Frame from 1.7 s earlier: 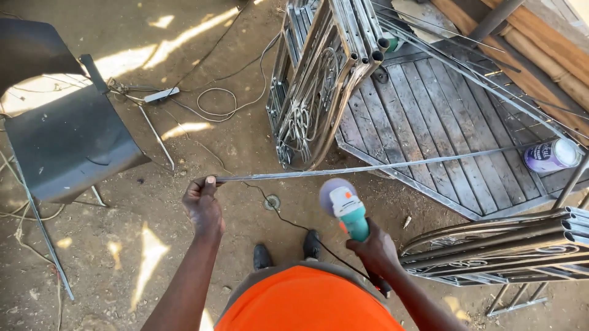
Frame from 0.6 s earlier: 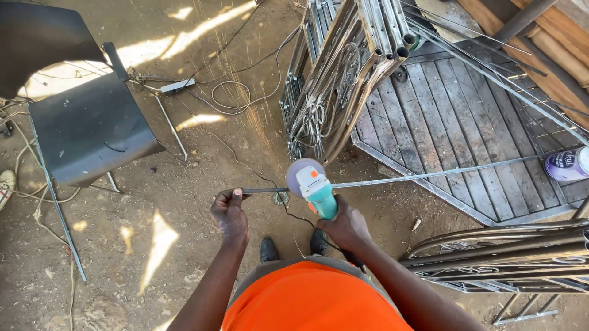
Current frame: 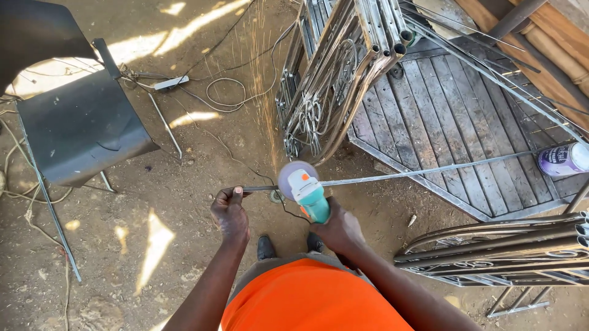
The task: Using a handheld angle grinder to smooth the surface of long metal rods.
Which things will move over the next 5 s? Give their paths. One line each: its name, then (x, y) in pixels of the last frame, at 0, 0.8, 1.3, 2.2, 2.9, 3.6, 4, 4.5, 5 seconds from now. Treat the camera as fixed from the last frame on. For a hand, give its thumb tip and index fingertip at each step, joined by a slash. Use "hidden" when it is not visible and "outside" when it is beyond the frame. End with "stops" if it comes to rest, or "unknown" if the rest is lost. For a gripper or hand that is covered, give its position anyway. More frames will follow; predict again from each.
teal and white angle grinder: (317, 207) (331, 198) (332, 202) (358, 204) (348, 204) (347, 203) (353, 204) (361, 202) (380, 205)
long flat metal rod: (382, 177) (383, 174) (382, 176) (386, 178) (385, 179) (387, 179) (389, 178) (390, 180) (395, 183)
left hand: (239, 187)/(242, 188) (237, 186)/(239, 187) (240, 188)/(243, 189) (240, 192)/(242, 192) (241, 193)/(244, 194) (241, 194)/(244, 195) (245, 192)/(248, 193) (247, 195)/(250, 196) (243, 199)/(246, 199)
right hand: (313, 226)/(323, 207) (323, 217)/(334, 201) (327, 220)/(336, 207) (348, 224)/(361, 207) (343, 223)/(354, 206) (343, 220)/(354, 206) (348, 224)/(359, 209) (352, 222)/(365, 205) (368, 224)/(382, 212)

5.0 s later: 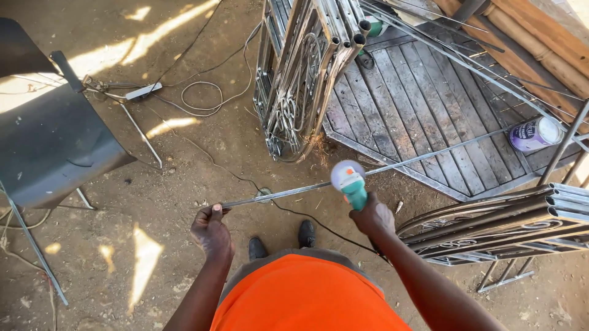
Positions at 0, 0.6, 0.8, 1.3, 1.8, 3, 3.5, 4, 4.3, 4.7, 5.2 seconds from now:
teal and white angle grinder: (357, 197) (343, 200) (346, 199) (341, 195) (330, 203) (320, 202) (353, 199) (360, 198) (386, 191) (379, 182) (349, 178)
long flat metal rod: (368, 173) (367, 173) (368, 174) (364, 174) (363, 173) (358, 172) (363, 172) (366, 170) (354, 174) (359, 173) (358, 177)
right hand: (346, 217)/(360, 203) (340, 218)/(350, 204) (340, 217)/(349, 202) (340, 215)/(349, 197) (329, 221)/(338, 204) (316, 223)/(325, 205) (346, 216)/(359, 202) (349, 214)/(362, 200) (376, 206)/(386, 195) (374, 203)/(377, 195) (351, 203)/(352, 193)

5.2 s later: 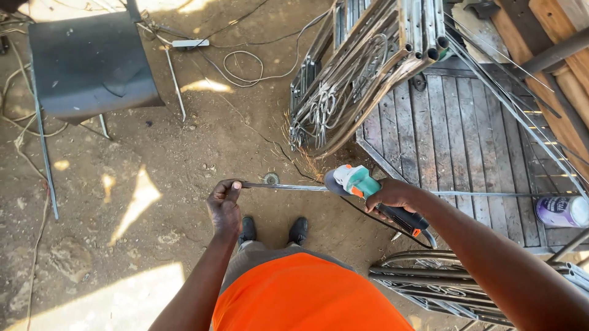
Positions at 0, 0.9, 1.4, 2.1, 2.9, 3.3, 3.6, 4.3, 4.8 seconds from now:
teal and white angle grinder: (370, 189) (331, 190) (394, 198) (353, 198) (385, 201) (397, 205) (347, 207) (388, 208) (363, 203)
right hand: (364, 214)/(368, 205) (327, 213)/(328, 204) (388, 218)/(391, 214) (349, 221)/(351, 209) (380, 222)/(382, 215) (388, 223)/(395, 212) (340, 225)/(349, 206) (377, 224)/(388, 212) (359, 223)/(364, 207)

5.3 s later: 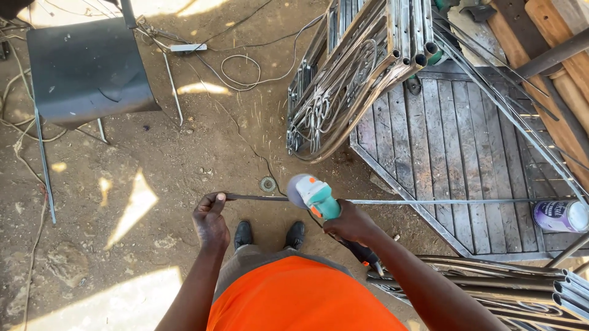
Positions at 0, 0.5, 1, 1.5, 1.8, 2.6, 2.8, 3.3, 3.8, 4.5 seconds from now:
teal and white angle grinder: (328, 208) (384, 219) (387, 223) (369, 220) (363, 216) (316, 210) (299, 207) (269, 206) (282, 213) (253, 204)
long flat metal rod: (377, 202) (354, 194) (332, 179) (324, 178) (316, 181) (328, 195) (321, 196) (318, 194) (316, 196) (306, 195)
left hand: (220, 195)/(222, 196) (199, 180)/(199, 181) (128, 158)/(131, 159) (126, 147)/(140, 147) (121, 137)/(138, 137) (125, 136)/(143, 136) (126, 139)/(143, 138) (124, 143)/(141, 141) stops
right hand: (322, 232)/(327, 214) (369, 240)/(380, 224) (366, 239)/(377, 234) (349, 237)/(362, 230) (344, 232)/(358, 224) (300, 230)/(317, 213) (282, 228)/(302, 206) (256, 228)/(276, 202) (267, 235)/(287, 213) (236, 227)/(262, 201)

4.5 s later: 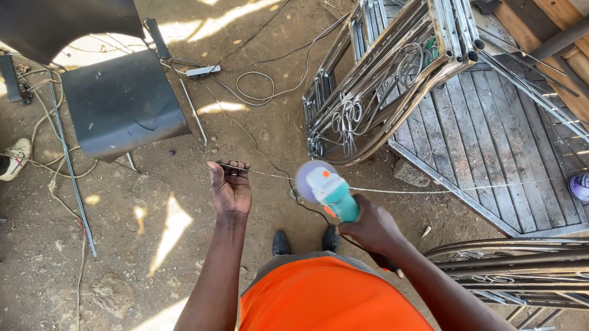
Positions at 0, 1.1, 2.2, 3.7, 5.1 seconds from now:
teal and white angle grinder: (343, 206) (352, 205) (366, 212) (397, 213) (380, 205)
long flat metal rod: (387, 192) (392, 190) (386, 185) (403, 192) (401, 204)
left hand: (211, 165)/(224, 162) (216, 163)/(231, 164) (200, 162)/(213, 159) (196, 172)/(212, 168) (201, 181)/(215, 177)
right hand: (336, 230)/(348, 203) (346, 231)/(353, 210) (357, 232)/(370, 213) (384, 233)/(396, 217) (371, 230)/(380, 211)

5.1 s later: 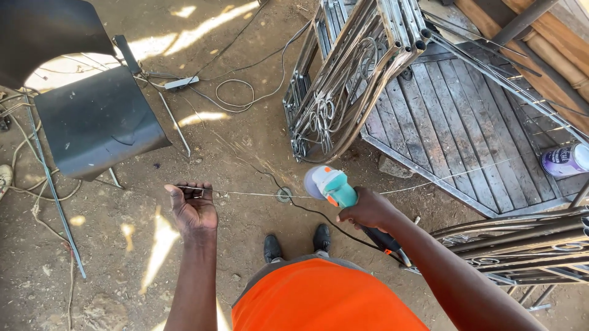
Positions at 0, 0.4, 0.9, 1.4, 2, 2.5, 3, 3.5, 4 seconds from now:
teal and white angle grinder: (346, 197) (366, 191) (351, 195) (313, 205) (384, 219) (414, 232) (401, 221) (351, 212) (307, 204)
long flat metal rod: (368, 194) (362, 190) (364, 192) (346, 180) (337, 176) (325, 161) (322, 181) (310, 180) (326, 180)
left hand: (168, 189)/(182, 184) (167, 193)/(181, 188) (167, 189)/(182, 184) (163, 189)/(177, 185) (151, 177)/(163, 171) (119, 153)/(116, 163) (102, 189)/(111, 183) (103, 186)/(103, 183) (97, 184)/(105, 186)
right hand: (338, 222)/(348, 202) (358, 213)/(370, 195) (342, 219)/(356, 197) (306, 226)/(320, 202) (360, 233)/(377, 224) (389, 241)/(403, 234) (380, 230)/(394, 227) (341, 229)/(354, 212) (300, 222)/(312, 201)

